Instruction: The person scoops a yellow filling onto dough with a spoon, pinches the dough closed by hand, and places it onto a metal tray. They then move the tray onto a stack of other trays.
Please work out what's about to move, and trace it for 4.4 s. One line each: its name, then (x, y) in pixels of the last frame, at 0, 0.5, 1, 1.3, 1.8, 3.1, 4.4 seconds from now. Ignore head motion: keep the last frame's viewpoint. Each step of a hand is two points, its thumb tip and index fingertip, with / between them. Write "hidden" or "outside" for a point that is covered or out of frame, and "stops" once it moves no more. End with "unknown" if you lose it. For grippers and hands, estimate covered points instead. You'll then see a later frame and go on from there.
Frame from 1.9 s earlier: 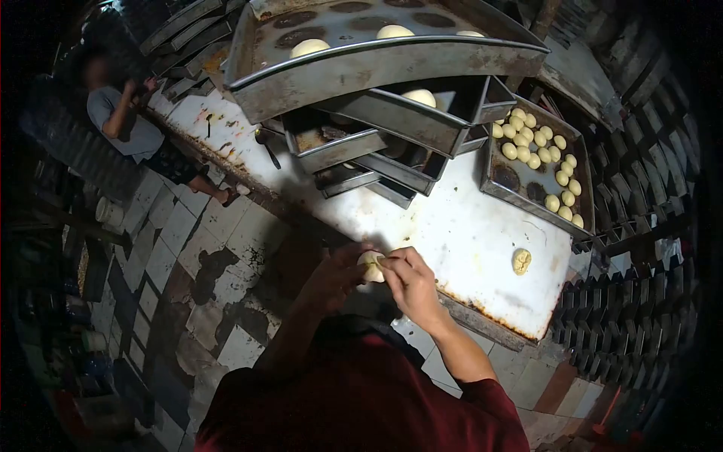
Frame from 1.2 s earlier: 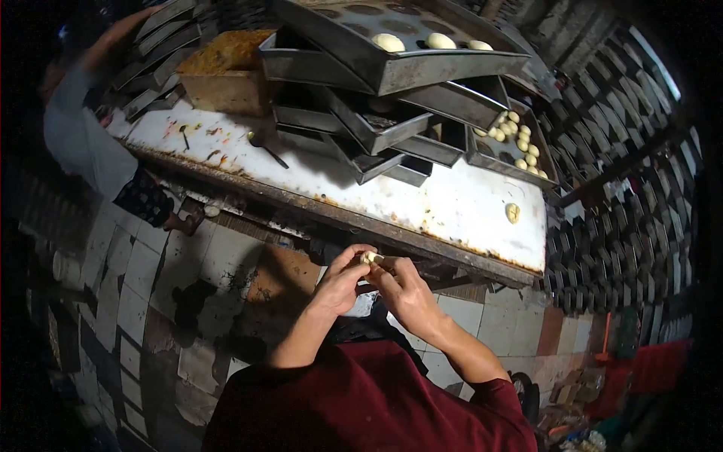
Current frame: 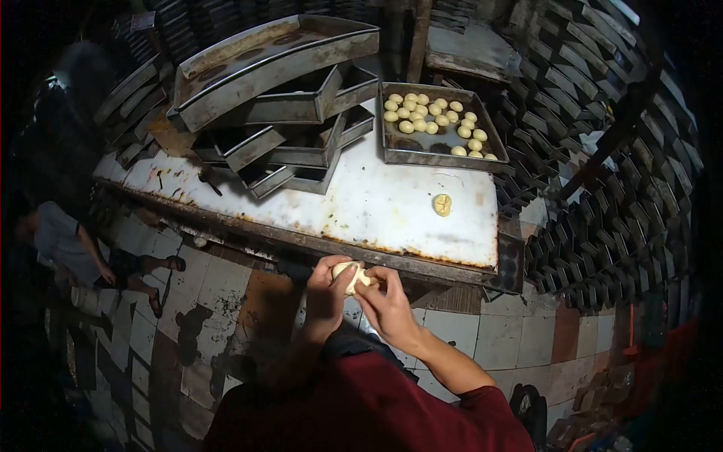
pale dough ball: (351, 277) (302, 269) (229, 268) (221, 243) (244, 238) (286, 227) (204, 22)
left hand: (352, 270)/(351, 257) (299, 267)/(299, 253) (224, 272)/(236, 260) (212, 244)/(212, 232) (240, 232)/(242, 218) (283, 215)/(282, 206) (219, 194)/(247, 191)
right hand: (361, 293)/(364, 284) (309, 275)/(308, 265) (222, 272)/(219, 261) (213, 255)/(210, 245) (244, 241)/(245, 227) (290, 225)/(287, 218) (183, 30)/(192, 18)

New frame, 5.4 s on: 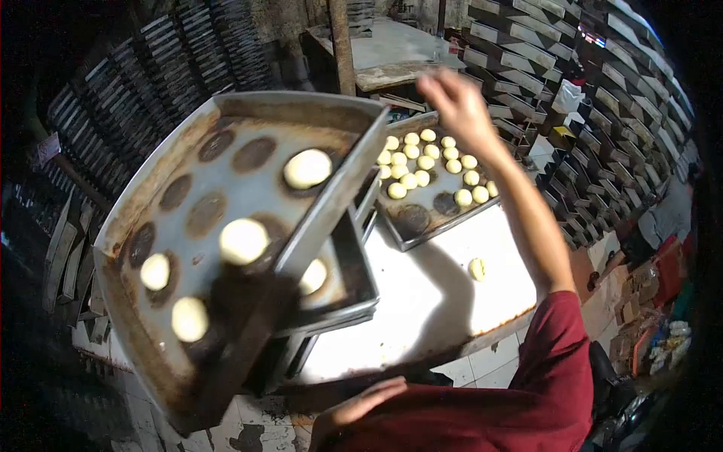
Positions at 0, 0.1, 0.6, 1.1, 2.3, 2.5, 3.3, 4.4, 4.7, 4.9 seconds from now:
pale dough ball: (421, 177) (421, 177) (429, 180) (331, 441) (437, 388) (437, 390) (379, 451) outside (259, 443) (262, 433)
left hand: (385, 408)/(402, 388) (400, 403)/(417, 381) (388, 379)/(393, 365) (334, 431)/(340, 423) (447, 389)/(445, 383) (448, 391)/(438, 386) outside/(375, 445) outside (251, 448)/(250, 438) (251, 437)/(252, 427)
right hand: (419, 93)/(422, 88) (433, 149)/(441, 150) (425, 183)/(432, 182) outside (554, 386)/(585, 338) (545, 387)/(575, 335) (369, 434)/(355, 433) outside/(216, 416) outside/(191, 442) outside/(194, 400)

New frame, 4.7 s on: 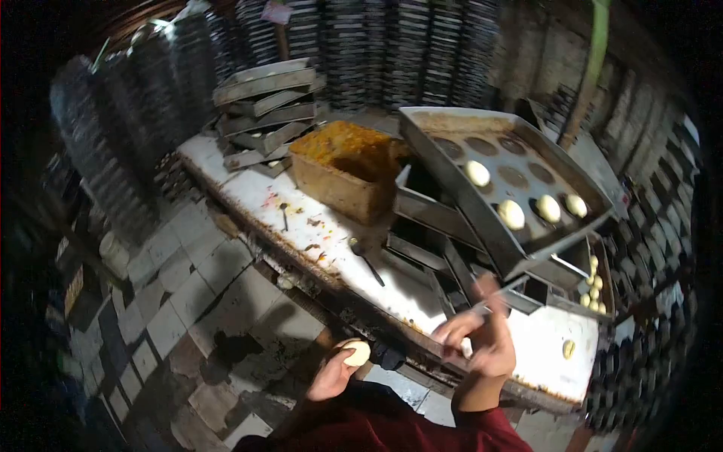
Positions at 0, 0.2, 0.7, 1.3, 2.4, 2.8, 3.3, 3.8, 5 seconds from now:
pale dough ball: (356, 353) (360, 347) (279, 298) (188, 271) (186, 220) (166, 243) (209, 260) (287, 259) (288, 192)
large metal spoon: (365, 259) (365, 259) (365, 259) (365, 259) (365, 259) (365, 259) (365, 259) (365, 253) (332, 163)
left hand: (352, 350)/(358, 342) (354, 343)/(361, 336) (273, 293)/(283, 293) (183, 269)/(190, 269) (186, 217)/(189, 219) (167, 242)/(170, 240) (200, 259)/(215, 258) (287, 261)/(294, 254) (283, 192)/(293, 193)
right hand: (480, 331)/(483, 276) (512, 284)/(508, 253) (515, 275)/(526, 259) (253, 137)/(260, 133) (203, 109)/(206, 109) (196, 140)/(194, 148) (249, 235)/(249, 241) (364, 266)/(368, 260) (338, 153)/(340, 157)

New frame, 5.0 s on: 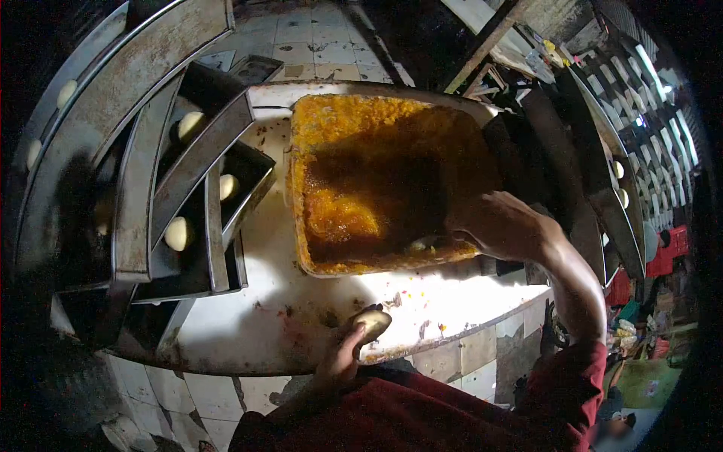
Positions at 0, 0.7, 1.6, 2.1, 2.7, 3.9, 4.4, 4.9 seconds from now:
pale dough ball: (369, 325) (438, 327) (442, 421) (456, 446) (527, 413) (549, 382) (557, 359) (575, 350)
large metal spoon: (435, 242) (447, 303) (461, 286) stops
left hand: (372, 338)/(375, 318) (433, 363)/(453, 333) (456, 451)/(456, 436) outside/(460, 451) (530, 420)/(537, 412) (551, 375)/(551, 374) (558, 359)/(560, 355) (585, 352)/(586, 344)
right hand: (461, 230)/(456, 229) (456, 313)/(458, 308) (446, 428)/(444, 424) outside (530, 425)/(542, 418) (554, 389)/(560, 386) (564, 369)/(569, 366) (587, 351)/(589, 347)

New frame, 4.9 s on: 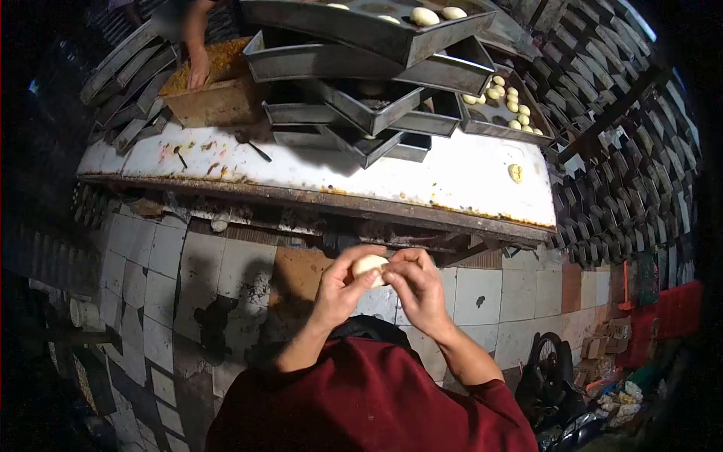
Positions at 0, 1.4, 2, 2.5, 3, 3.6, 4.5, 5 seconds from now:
pale dough ball: (369, 269) (379, 3) stops
pale dough ball: (515, 124) hidden (509, 134) (401, 193) (255, 261) (227, 194) (192, 146) (191, 115)
large metal spoon: (252, 146) (252, 146) (252, 146) (252, 146) (252, 146) (229, 151) (211, 100) (197, 110)
left hand: (377, 273)/(378, 251) (335, 184)/(351, 202) (438, 187)/(436, 185) (371, 180)/(397, 179) (215, 266)/(233, 244) (217, 179)/(213, 174) (169, 122)/(181, 121) (156, 99)/(170, 91)
right hand: (390, 279)/(391, 268) outside (508, 122)/(508, 119) (416, 195)/(419, 181) (237, 199)/(243, 203) (230, 155)/(228, 144) (208, 87)/(210, 91) (187, 103)/(186, 98)

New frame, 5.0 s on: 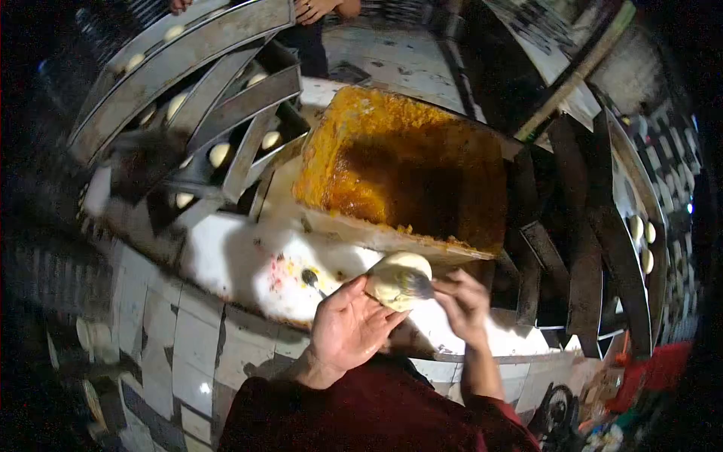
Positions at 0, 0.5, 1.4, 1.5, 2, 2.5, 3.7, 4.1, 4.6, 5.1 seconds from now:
pale dough ball: (398, 281) (417, 366) outside (518, 449) (564, 439) (572, 410) (639, 200) stops
pale dough ball: (596, 232) (596, 232) (596, 232) (596, 232) (596, 232) (596, 232) (596, 232) (596, 232) (595, 229) (577, 379)
large metal spoon: (423, 286) (446, 307) (454, 308) stops
left hand: (359, 276)/(397, 263) (413, 386)/(413, 351) outside/(511, 445) outside/(524, 441) (570, 437)/(572, 430) (576, 411)/(579, 400) (581, 360)/(582, 350) (576, 368)/(573, 357) (590, 363)/(587, 354) (550, 394)/(557, 378)
right hand: (433, 296)/(433, 287) (464, 325)/(464, 318) outside outside (567, 451)/(573, 449) (576, 422)/(584, 421) (649, 188)/(646, 169) (688, 205)/(680, 181) (594, 227)/(595, 229) (570, 387)/(579, 381)

